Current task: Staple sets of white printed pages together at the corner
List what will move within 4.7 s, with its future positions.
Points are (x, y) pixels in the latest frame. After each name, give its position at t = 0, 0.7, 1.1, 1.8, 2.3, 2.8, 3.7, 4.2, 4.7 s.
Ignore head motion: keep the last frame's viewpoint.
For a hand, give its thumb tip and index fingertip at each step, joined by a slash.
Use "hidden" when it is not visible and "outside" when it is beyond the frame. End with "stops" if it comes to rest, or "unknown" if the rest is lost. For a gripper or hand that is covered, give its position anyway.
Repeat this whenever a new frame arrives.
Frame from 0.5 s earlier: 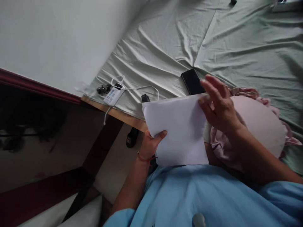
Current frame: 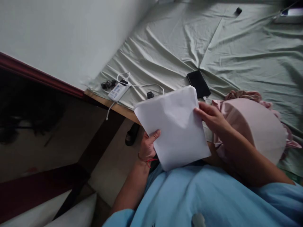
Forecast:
stack of white paper sheets: (174, 128) (179, 127) (181, 127) (185, 129) (186, 129) (185, 127) (178, 112) stops
left hand: (161, 130)/(160, 127) (162, 128)/(164, 127) (160, 127)/(162, 125) (165, 132)/(167, 140) (163, 122)/(165, 120) (160, 124)/(164, 124) (158, 123)/(161, 128) (161, 122)/(162, 130) (159, 120)/(161, 127)
right hand: (194, 108)/(190, 105) (197, 112)/(191, 112) (198, 112)/(193, 115) (203, 109)/(202, 116) (204, 109)/(204, 117) (202, 109)/(205, 118) (201, 109)/(203, 113) (198, 110)/(204, 113) (199, 111)/(202, 114)

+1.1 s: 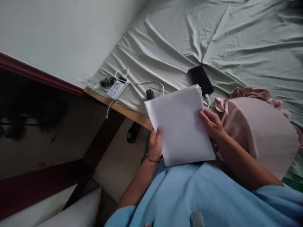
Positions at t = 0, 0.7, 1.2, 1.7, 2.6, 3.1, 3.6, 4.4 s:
stack of white paper sheets: (181, 127) (186, 129) (186, 129) (185, 127) (178, 111) (180, 113) stops
left hand: (159, 127)/(162, 124) (164, 132)/(167, 139) (162, 122)/(165, 120) (159, 124)/(164, 124) (157, 123)/(161, 127) (160, 122)/(162, 129) (159, 120)/(161, 127) (162, 123)/(159, 131)
right hand: (199, 112)/(194, 115) (204, 109)/(203, 116) (205, 109)/(206, 117) (203, 109)/(206, 118) (202, 109)/(205, 113) (200, 110)/(205, 113) (200, 111)/(204, 114) (200, 111)/(202, 114)

